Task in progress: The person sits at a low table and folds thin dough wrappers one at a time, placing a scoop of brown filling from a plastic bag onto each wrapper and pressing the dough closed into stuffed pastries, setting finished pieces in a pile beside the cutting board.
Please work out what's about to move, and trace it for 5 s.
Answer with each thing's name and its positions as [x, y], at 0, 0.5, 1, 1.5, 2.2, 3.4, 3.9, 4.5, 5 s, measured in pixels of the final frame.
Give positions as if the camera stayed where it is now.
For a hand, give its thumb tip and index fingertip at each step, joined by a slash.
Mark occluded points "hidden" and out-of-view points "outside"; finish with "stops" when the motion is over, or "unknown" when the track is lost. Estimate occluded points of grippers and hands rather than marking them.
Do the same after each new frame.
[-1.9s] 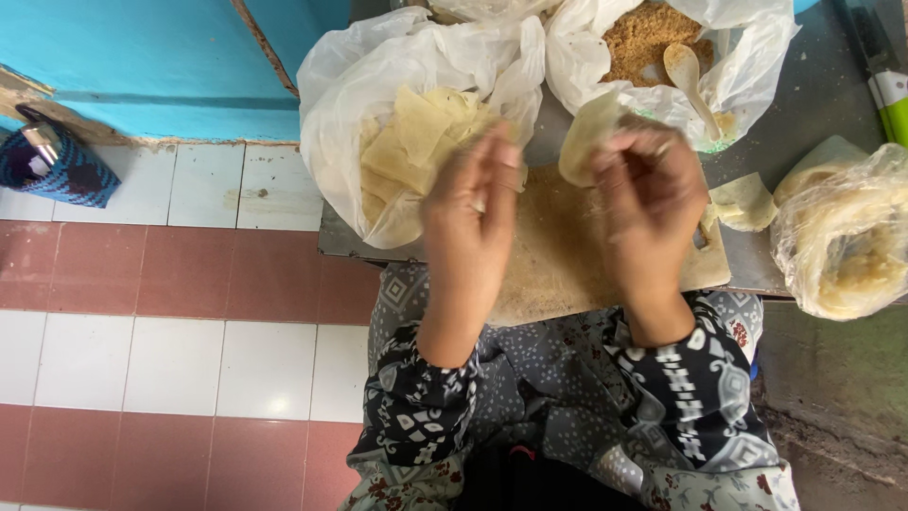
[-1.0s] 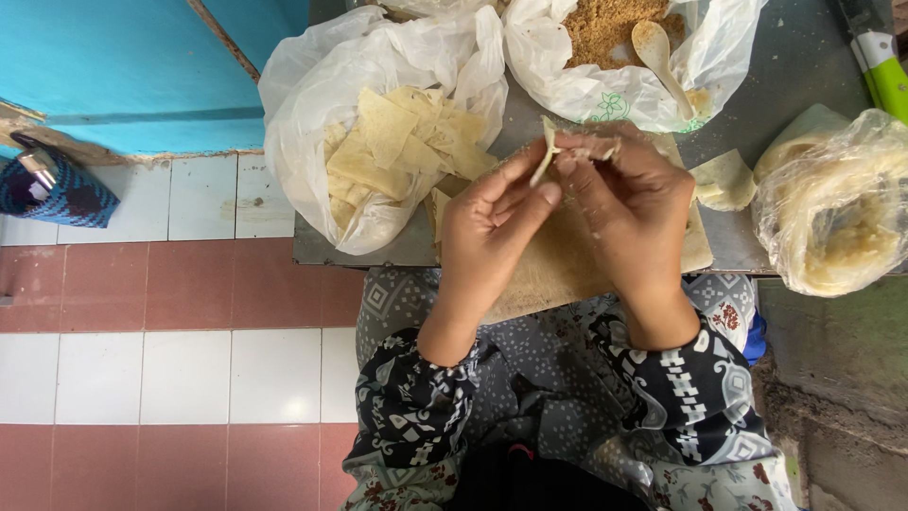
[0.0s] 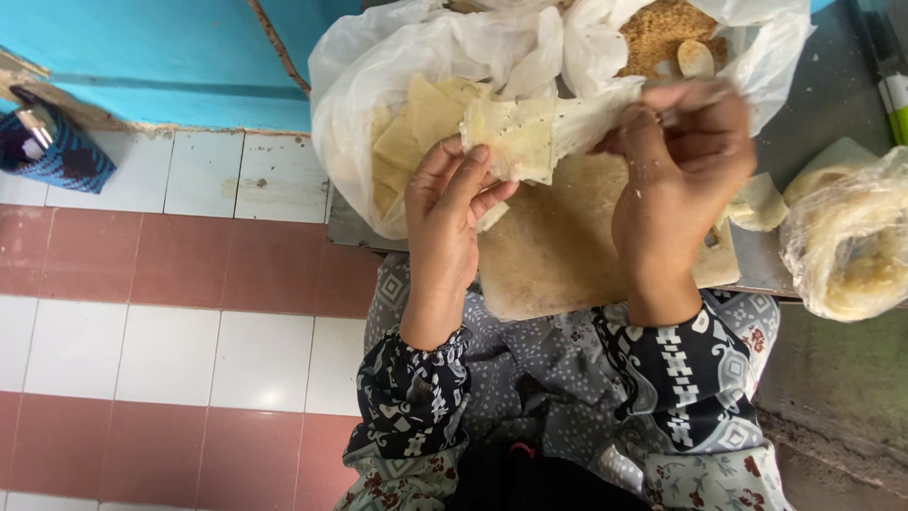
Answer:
speckled dough wrapper: [511, 139] [402, 128] [485, 194] [606, 241] [600, 262] [587, 255] [598, 255] [585, 256] [581, 254]
thin pale dough wrapper: [593, 118] [565, 136] [540, 153] [518, 168] stops
cream plastic spoon: [695, 62] [695, 62] [695, 62] [695, 62] [695, 62] [695, 62] [695, 62] [695, 80] [695, 136]
left hand: [477, 155]/[486, 148] [397, 141]/[388, 116] [490, 182]/[473, 167] [572, 236]/[568, 224] [581, 240]/[579, 225] [562, 250]/[552, 239] [561, 252]/[555, 246] [560, 251]/[549, 242] [551, 260]/[549, 233]
right hand: [635, 110]/[651, 105] [493, 122]/[445, 17] [546, 141]/[546, 76] [639, 231]/[652, 190] [879, 321]/[823, 291] [640, 266]/[598, 218] [722, 166]/[710, 145] [737, 85]/[729, 93] [767, 151]/[760, 159]

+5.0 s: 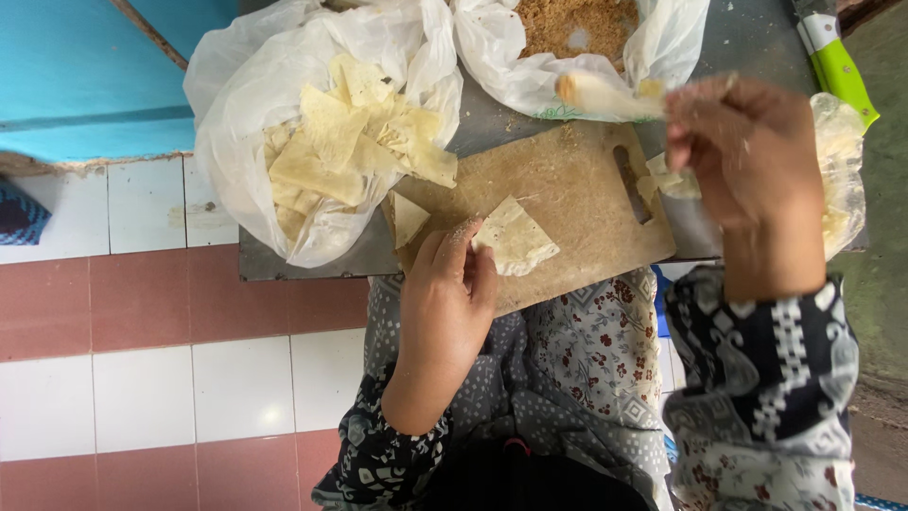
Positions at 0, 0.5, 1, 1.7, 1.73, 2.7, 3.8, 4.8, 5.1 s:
speckled dough wrapper: [514, 238] [507, 237] [521, 232] [515, 238] [515, 238] [510, 232] [511, 228] [500, 219] [511, 213]
cream plastic spoon: [610, 97] [545, 244] [529, 255] [572, 48] stops
left hand: [484, 249]/[478, 222] [482, 255]/[476, 226] [488, 253]/[482, 236] [497, 255]/[493, 244] [497, 255]/[493, 244] [498, 266]/[495, 247] [497, 248]/[486, 237] [481, 234]/[482, 205] [490, 230]/[495, 188]
right hand: [687, 102]/[681, 111] [608, 262]/[608, 255] [577, 334]/[566, 311] [546, 260]/[567, 251] [545, 260]/[566, 252] [550, 292]/[526, 258] [520, 259]/[520, 241] [516, 243]/[513, 208] [530, 234]/[528, 179]

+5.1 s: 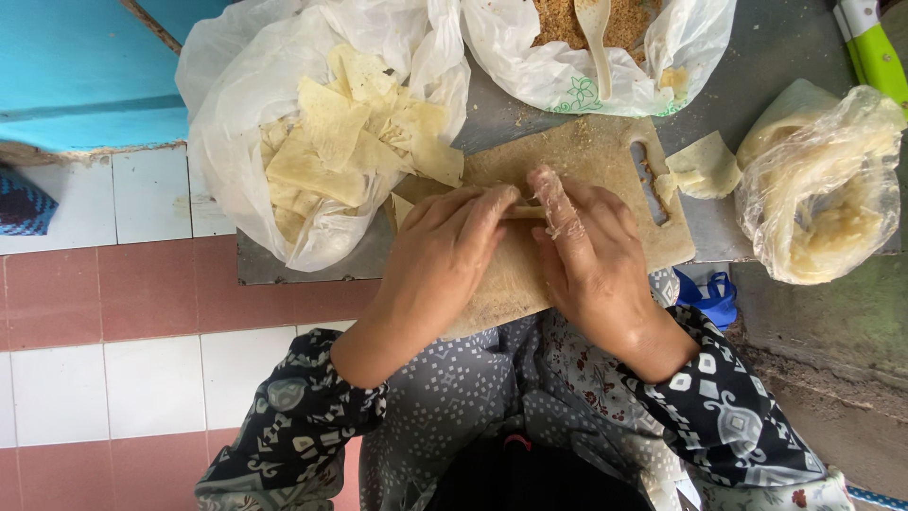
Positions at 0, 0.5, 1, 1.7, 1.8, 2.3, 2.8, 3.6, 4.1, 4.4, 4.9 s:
speckled dough wrapper: [522, 213] [512, 184] hidden hidden hidden hidden hidden hidden hidden hidden hidden
fan-shaped dough wrapper: hidden hidden hidden [448, 133] [490, 160] [558, 172] [554, 181] [560, 205] [534, 178] [557, 187] [566, 174]
left hand: [500, 230]/[505, 186] [213, 150]/[34, 96] [131, 92]/[116, 73] [430, 127]/[427, 104] [469, 149]/[461, 128] [539, 185]/[535, 162] [535, 193]/[540, 171] [525, 193]/[539, 188] [509, 188]/[522, 171] [542, 208]/[540, 179] [528, 205]/[527, 198]
right hand: [542, 234]/[541, 178] [525, 183]/[524, 109] unknown

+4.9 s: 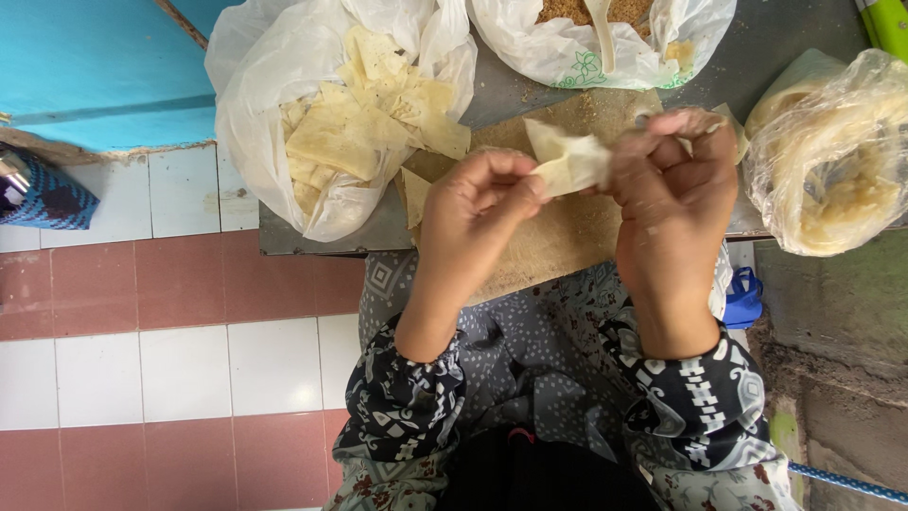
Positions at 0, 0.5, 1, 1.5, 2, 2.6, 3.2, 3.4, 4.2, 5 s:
fan-shaped dough wrapper: [575, 150] [593, 177] [557, 216] [511, 197] [520, 193] [537, 212] [547, 209] [542, 181] [510, 181] [510, 181]
pale yellow dough wrapper: [560, 176] [412, 111] [442, 97] stops
small triangular dough scrap: [414, 194] [414, 194] [414, 194] [414, 194] [414, 194] [414, 194] [414, 194] [414, 194] [422, 182] [501, 221]
left hand: [535, 184]/[534, 176] [397, 106]/[394, 92] [549, 233]/[526, 120] [521, 209]/[532, 171] [529, 206]/[544, 166] [513, 240]/[547, 223] [529, 223]/[528, 192] [521, 195]/[512, 156] [422, 197]/[409, 179] [473, 211]/[480, 201]
right hand: [627, 155]/[659, 127] [635, 145]/[650, 111] [560, 212]/[552, 134] [551, 225]/[549, 202] [555, 219]/[558, 196] [545, 273]/[551, 228] [573, 211]/[585, 151] [564, 192]/[585, 134] [625, 178]/[640, 140] [534, 219]/[531, 179]

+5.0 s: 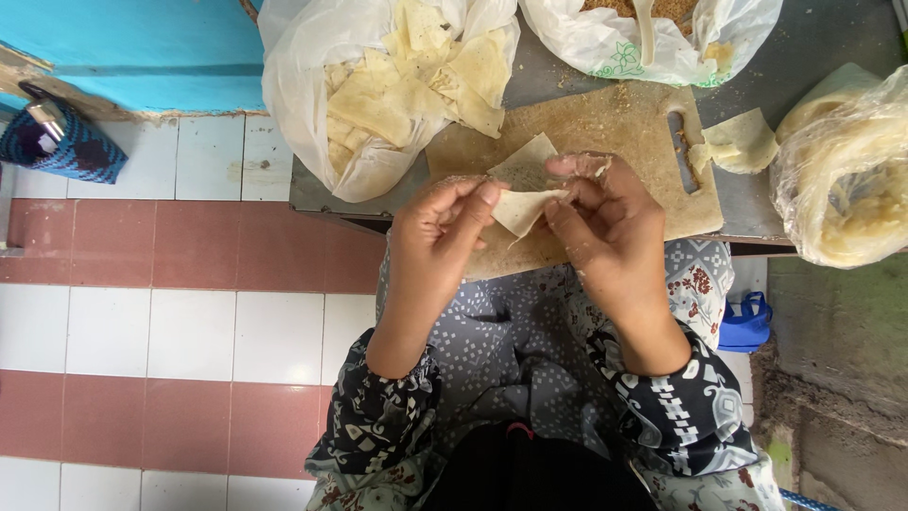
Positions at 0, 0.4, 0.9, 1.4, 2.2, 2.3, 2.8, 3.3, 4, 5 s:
cream plastic spoon: [644, 18] [644, 18] [644, 18] [644, 18] [644, 18] [644, 18] [644, 18] outside outside [582, 178]
fan-shaped dough wrapper: [528, 166] [528, 166] [528, 166] [535, 179] [540, 174] [543, 180] [548, 176] [548, 173] stops
small triangular dough scrap: [522, 209] [550, 232] [545, 198] [539, 201] [543, 196] stops
left hand: [497, 195]/[505, 187] [526, 226]/[529, 212] [516, 186]/[514, 169] [505, 190]/[497, 168] [511, 183]/[496, 169] [512, 184]/[501, 172] [517, 185]/[507, 171] [522, 184]/[518, 167] [518, 179]/[517, 149] [522, 176]/[511, 133]
right hand: [555, 210]/[557, 171] [572, 217]/[569, 211] [668, 210]/[681, 187] [882, 232]/[842, 232] [597, 189]/[576, 167] [572, 196]/[551, 161] [581, 189]/[541, 138] [668, 43]/[702, 9] outside [657, 200]/[652, 183]

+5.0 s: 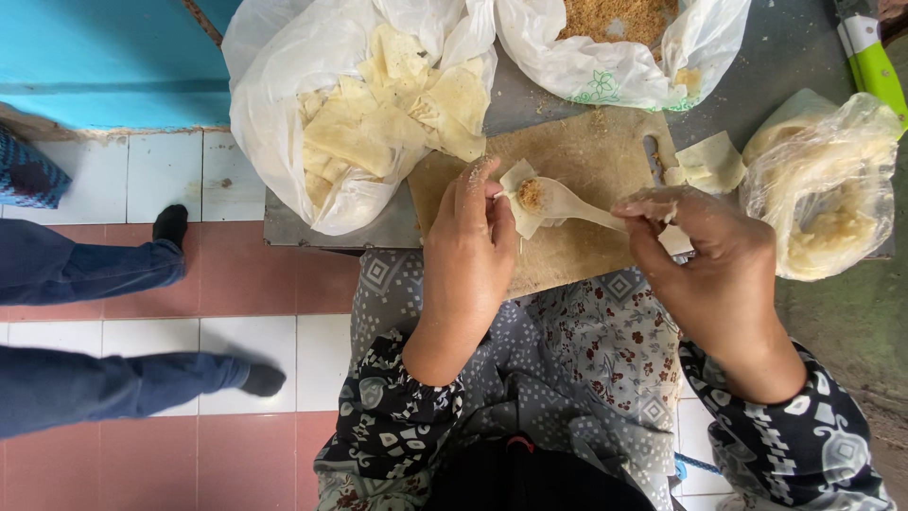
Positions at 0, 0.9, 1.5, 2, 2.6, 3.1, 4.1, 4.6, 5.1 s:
cream plastic spoon: [562, 204] [551, 208] [551, 204] [653, 32] stops
left hand: [501, 200]/[490, 160] [505, 200]/[491, 154] [506, 201]/[493, 155] [514, 201]/[503, 159] [513, 201]/[506, 159] [512, 207]/[509, 170] [512, 192]/[501, 186] stops
right hand: [632, 221]/[628, 206] [617, 279]/[594, 245] [607, 284]/[590, 250] [682, 81]/[679, 80] [560, 190]/[562, 178] [532, 201]/[546, 187] [536, 198]/[535, 185] [532, 193]/[546, 183] [527, 205]/[534, 184]

